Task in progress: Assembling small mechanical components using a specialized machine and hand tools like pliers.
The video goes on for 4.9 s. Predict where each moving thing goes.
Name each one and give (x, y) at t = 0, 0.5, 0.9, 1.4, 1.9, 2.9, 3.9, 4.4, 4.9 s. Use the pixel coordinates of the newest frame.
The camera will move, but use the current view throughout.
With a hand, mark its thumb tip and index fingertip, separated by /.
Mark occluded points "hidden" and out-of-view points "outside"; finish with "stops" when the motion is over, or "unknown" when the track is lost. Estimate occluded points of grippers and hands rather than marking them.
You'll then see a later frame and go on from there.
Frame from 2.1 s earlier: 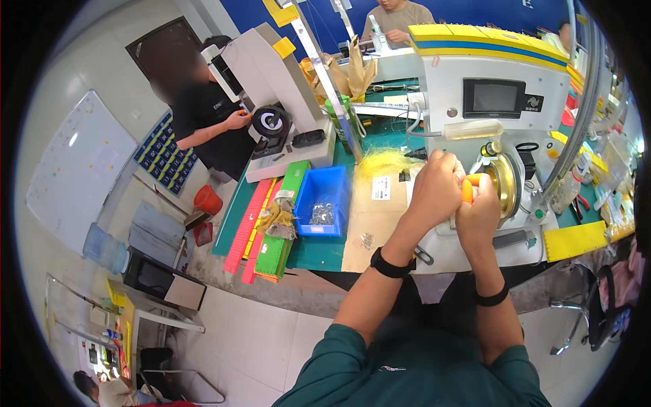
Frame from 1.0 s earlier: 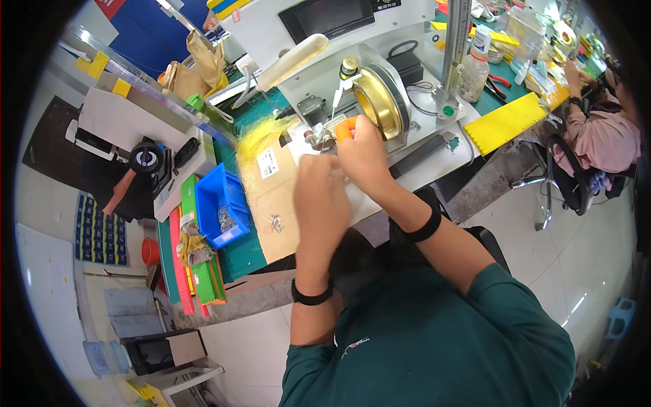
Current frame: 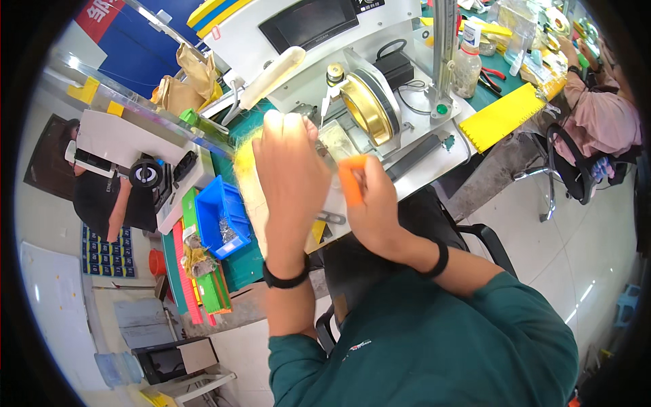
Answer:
left hand: (314, 131)/(311, 132) (326, 158)/(324, 162) (325, 159)/(323, 161) (332, 158)/(330, 162) (336, 158)/(334, 161) (322, 155)/(319, 162) (297, 156)/(299, 155) (286, 153)/(282, 151) (281, 157)/(277, 156)
right hand: (343, 177)/(347, 173) (360, 178)/(360, 168) (360, 177)/(365, 172) (370, 180)/(378, 178) (361, 180)/(365, 174) (345, 214)/(342, 199) (337, 226)/(338, 215) (328, 220)/(336, 212) (321, 219)/(329, 213)

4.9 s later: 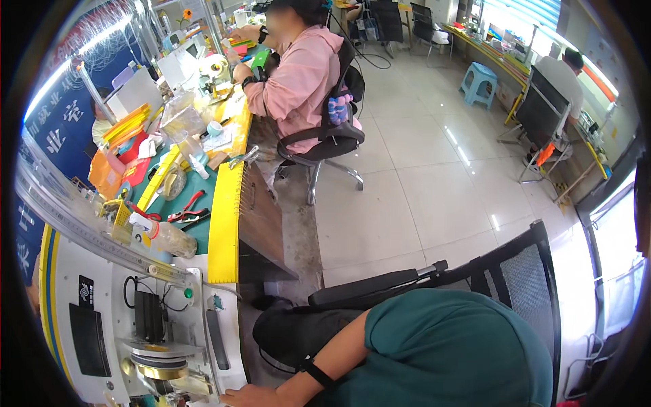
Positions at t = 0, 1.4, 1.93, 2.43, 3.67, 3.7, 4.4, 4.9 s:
left hand: outside outside (186, 403)/(188, 405) (184, 402)/(186, 405) (185, 401)/(186, 402) (187, 402)/(187, 403) outside outside

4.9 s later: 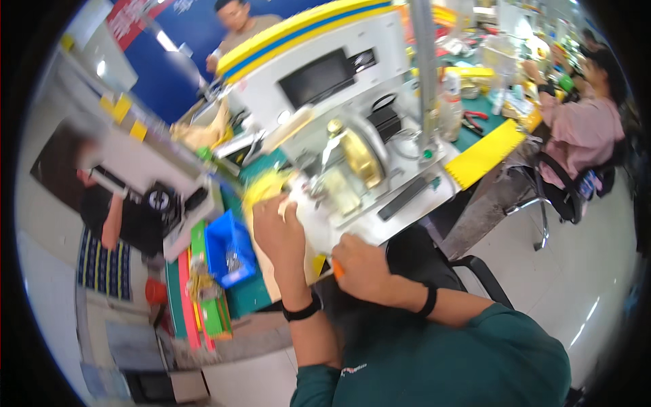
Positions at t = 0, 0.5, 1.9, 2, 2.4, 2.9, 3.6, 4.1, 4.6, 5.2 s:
gray metal thread snips: hidden (349, 218) (352, 192) (351, 194) (351, 203) (352, 207) (352, 212) (354, 216) hidden hidden
left hand: (292, 206)/(285, 198) (314, 183)/(311, 175) (323, 170)/(323, 173) (322, 171)/(323, 173) (324, 169)/(326, 169) (325, 163)/(327, 165) (324, 166)/(326, 167) (323, 164)/(325, 166) (306, 183)/(307, 187) (295, 181)/(292, 190)
right hand: (340, 264)/(340, 259) (353, 227)/(342, 213) (360, 185)/(346, 195) (359, 187)/(345, 197) (357, 194)/(345, 206) (359, 197)/(344, 207) (360, 203)/(344, 214) (359, 208)/(344, 218) (333, 241)/(325, 241) (333, 252)/(324, 248)

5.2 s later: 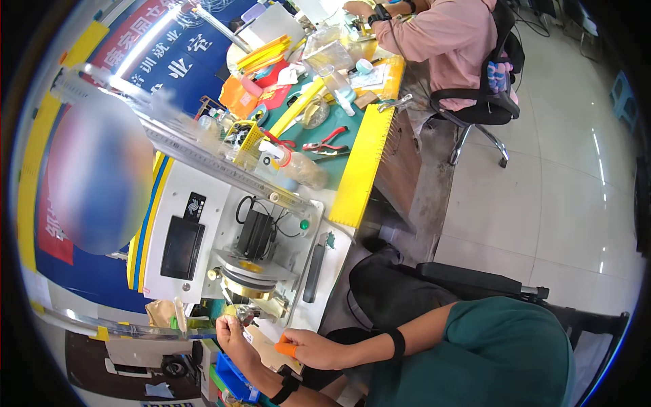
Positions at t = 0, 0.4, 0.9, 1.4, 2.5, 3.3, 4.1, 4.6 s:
gray metal thread snips: hidden hidden hidden (299, 345) (282, 326) (264, 314) (262, 310) (285, 341)
left hand: (233, 316)/(236, 324) (231, 316)/(234, 324) (244, 300)/(246, 299) (243, 290)/(247, 292) (243, 303)/(245, 303) (239, 306)/(244, 307) (242, 307)/(246, 309) (201, 319)/(208, 320)
right hand: (290, 351)/(283, 351) (280, 346)/(282, 348) (292, 322)/(291, 334) (286, 336)/(283, 345) (273, 320)/(272, 328) (258, 305)/(255, 319) (258, 302)/(256, 314) (286, 343)/(287, 338)

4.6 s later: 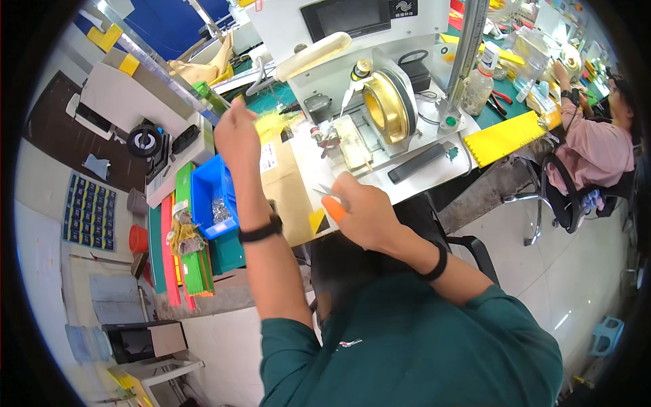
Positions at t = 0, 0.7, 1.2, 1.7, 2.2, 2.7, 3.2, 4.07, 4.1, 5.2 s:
gray metal thread snips: (332, 195) (343, 203) stops
left hand: (249, 101)/(252, 108) (300, 117)/(319, 158) (314, 115)/(308, 152) (332, 119)/(325, 121) (325, 128)/(324, 130) (326, 126)/(321, 135) (333, 134)/(328, 142) (333, 140)/(331, 143) (332, 139)/(331, 142) (337, 153)/(334, 151)
right hand: (333, 199)/(339, 194) (345, 123)/(341, 125) (349, 129)/(343, 123) (348, 131)/(341, 123) (334, 129)/(330, 126) (335, 134)/(332, 133) (343, 135)/(336, 135) (340, 135)/(333, 143) (339, 135)/(331, 141) (349, 158)/(345, 161)

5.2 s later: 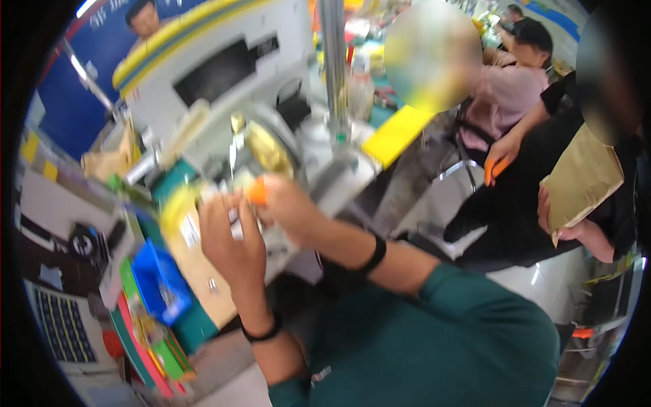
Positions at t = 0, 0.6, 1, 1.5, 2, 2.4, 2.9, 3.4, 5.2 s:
small white glue bottle: (363, 65) (363, 65) (363, 65) (363, 65) (390, 43) (321, 140) (274, 155) (273, 154) (363, 67)
left hand: (246, 206)/(242, 205) (248, 201)/(249, 201) (252, 197)/(252, 197) (246, 198)/(246, 200) (257, 199)/(255, 197) (261, 203)/(258, 202) (262, 204)/(260, 202) (261, 205)/(259, 201) (249, 202)/(249, 202)
right hand: (260, 207)/(258, 211) (253, 193)/(247, 199) (264, 194)/(259, 201) (376, 71)/(385, 66) (378, 51)/(385, 54) (324, 141)/(316, 117) (265, 171)/(261, 152) (263, 171)/(259, 154) (364, 69)/(379, 67)

